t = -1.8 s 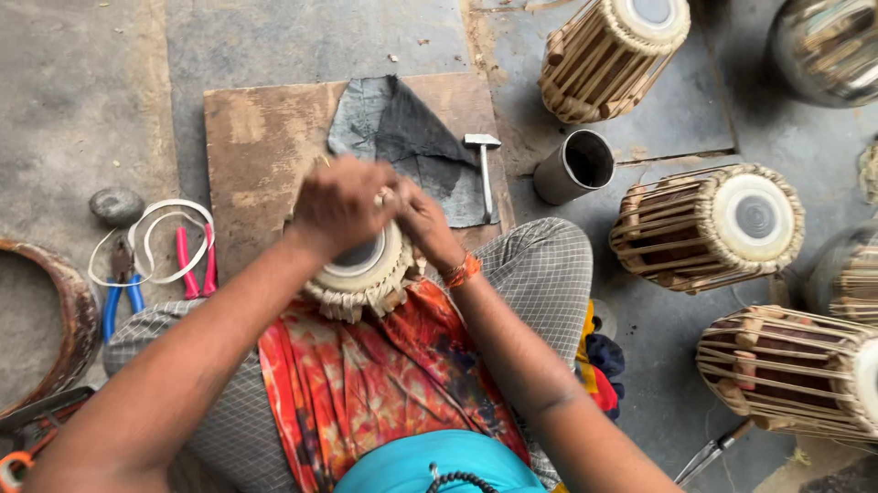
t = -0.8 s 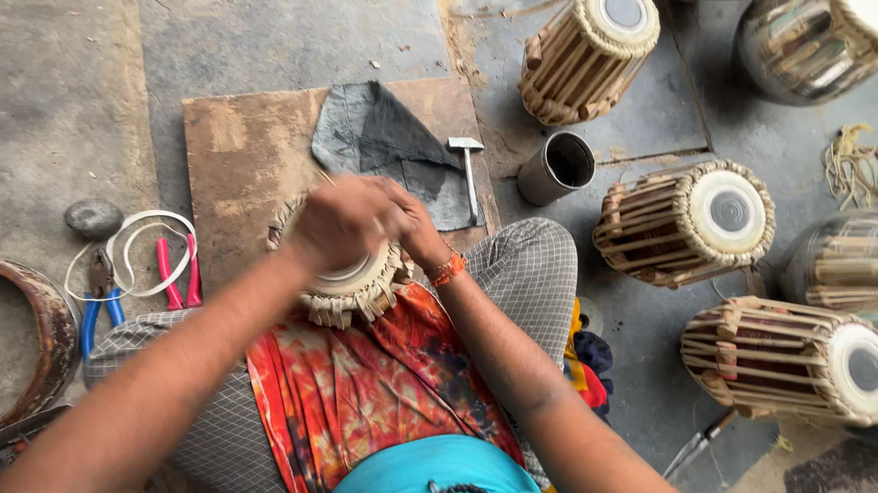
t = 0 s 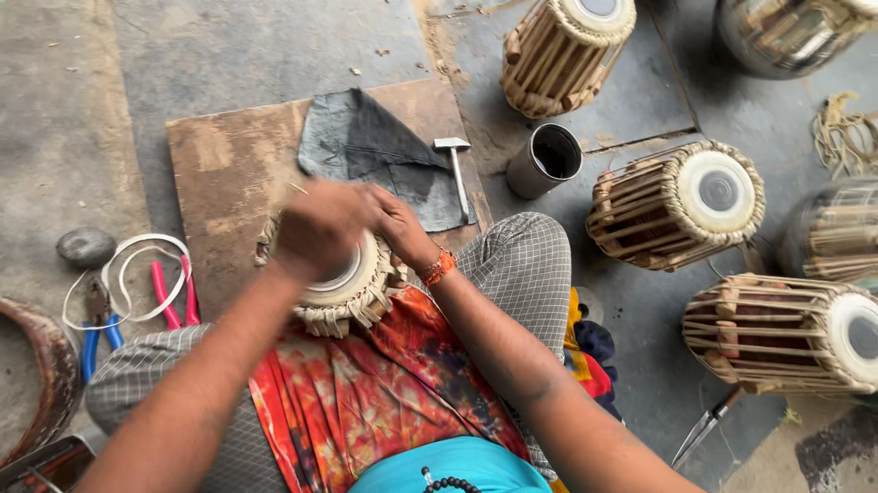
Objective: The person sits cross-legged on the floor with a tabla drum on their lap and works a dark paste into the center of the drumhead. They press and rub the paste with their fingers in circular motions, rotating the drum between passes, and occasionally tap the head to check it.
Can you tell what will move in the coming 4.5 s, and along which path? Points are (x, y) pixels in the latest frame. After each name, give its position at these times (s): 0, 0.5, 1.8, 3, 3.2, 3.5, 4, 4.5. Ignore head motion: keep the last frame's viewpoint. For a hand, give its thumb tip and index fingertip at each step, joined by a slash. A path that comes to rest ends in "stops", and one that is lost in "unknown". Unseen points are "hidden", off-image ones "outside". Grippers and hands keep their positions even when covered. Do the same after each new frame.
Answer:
small tabla drum with braided rim and loose strap ends: (327, 266) (327, 256) (329, 258) (354, 259) (366, 256) (364, 256) (354, 261) (349, 258)
left hand: (366, 216)/(360, 218) (347, 189)/(337, 195) (346, 197)/(336, 205) (341, 193)/(362, 192) (349, 193)/(368, 200) (347, 190)/(368, 199) (337, 182)/(358, 189) (310, 162)/(330, 158)
right hand: (364, 206)/(348, 192) (357, 205)/(337, 189) (391, 202)/(381, 192) (318, 280)/(317, 263) (322, 293)/(326, 279) (321, 300)/(323, 289) (324, 272)/(328, 254) (312, 271)/(322, 248)

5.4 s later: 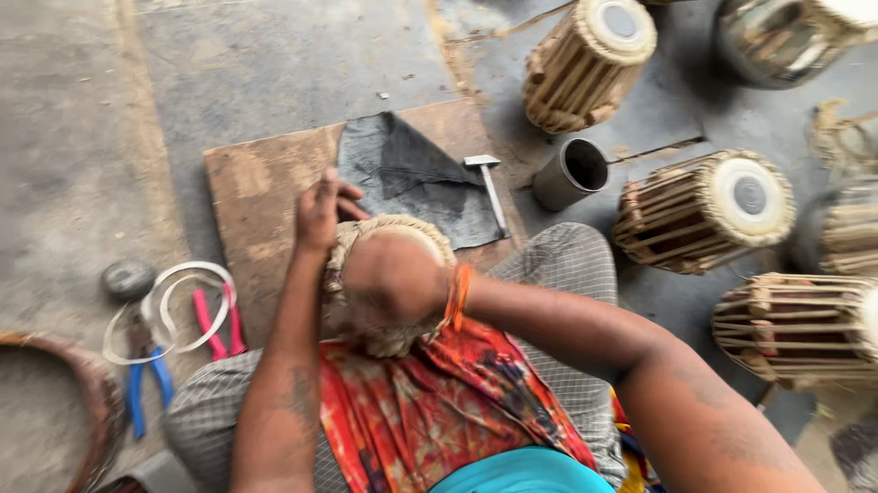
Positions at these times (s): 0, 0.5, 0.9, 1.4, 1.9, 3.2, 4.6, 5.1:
small tabla drum with braided rim and loose strap ends: (391, 279) (382, 276) (376, 272) (366, 277) (361, 284) (372, 282) stops
left hand: (327, 173)/(354, 193) (328, 189)/(341, 198) (301, 245)/(294, 223) (358, 234)/(357, 221) (416, 260)/(401, 255) (400, 231)/(388, 233) (427, 247)/(413, 252) (414, 248)/(404, 249)
right hand: (354, 311)/(368, 284) (338, 300)/(341, 281) (313, 260)/(298, 226) (355, 215)/(338, 205) (366, 230)/(349, 221) (432, 423)/(395, 406) (773, 477)/(775, 450) outside

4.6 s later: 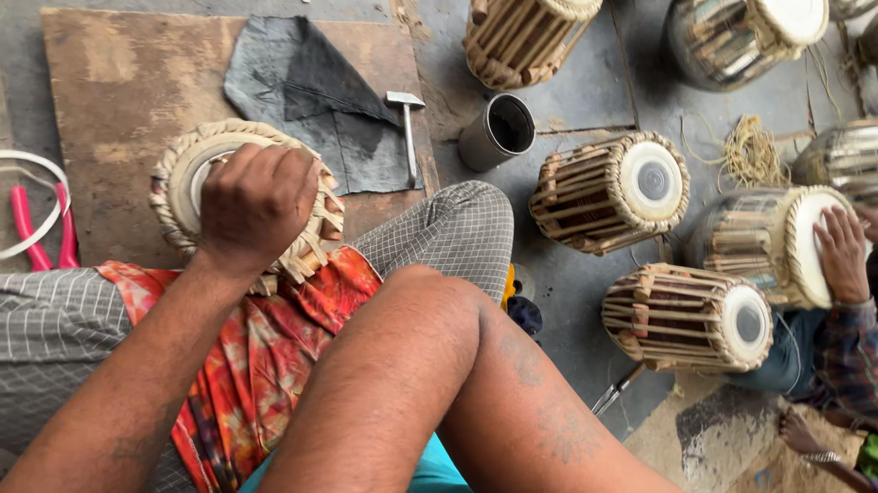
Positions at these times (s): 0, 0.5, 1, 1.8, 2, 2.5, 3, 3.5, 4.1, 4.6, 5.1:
small tabla drum with braided rim and loose strap ends: (244, 203) (242, 202) (252, 201) (245, 205) (248, 203) (266, 198) (292, 207) (286, 207) (290, 213) (295, 206) (280, 214)
left hand: (317, 171)/(298, 174) (304, 171)/(289, 170) (291, 145)/(275, 146) (324, 174)/(313, 165) (327, 170)/(319, 151) (248, 89)/(246, 60) (274, 107)/(290, 122) (267, 128)/(275, 116) (269, 127)/(290, 135) (262, 127)/(266, 142) (256, 140)/(282, 122)
right hand: (556, 438)/(547, 405) outside unknown

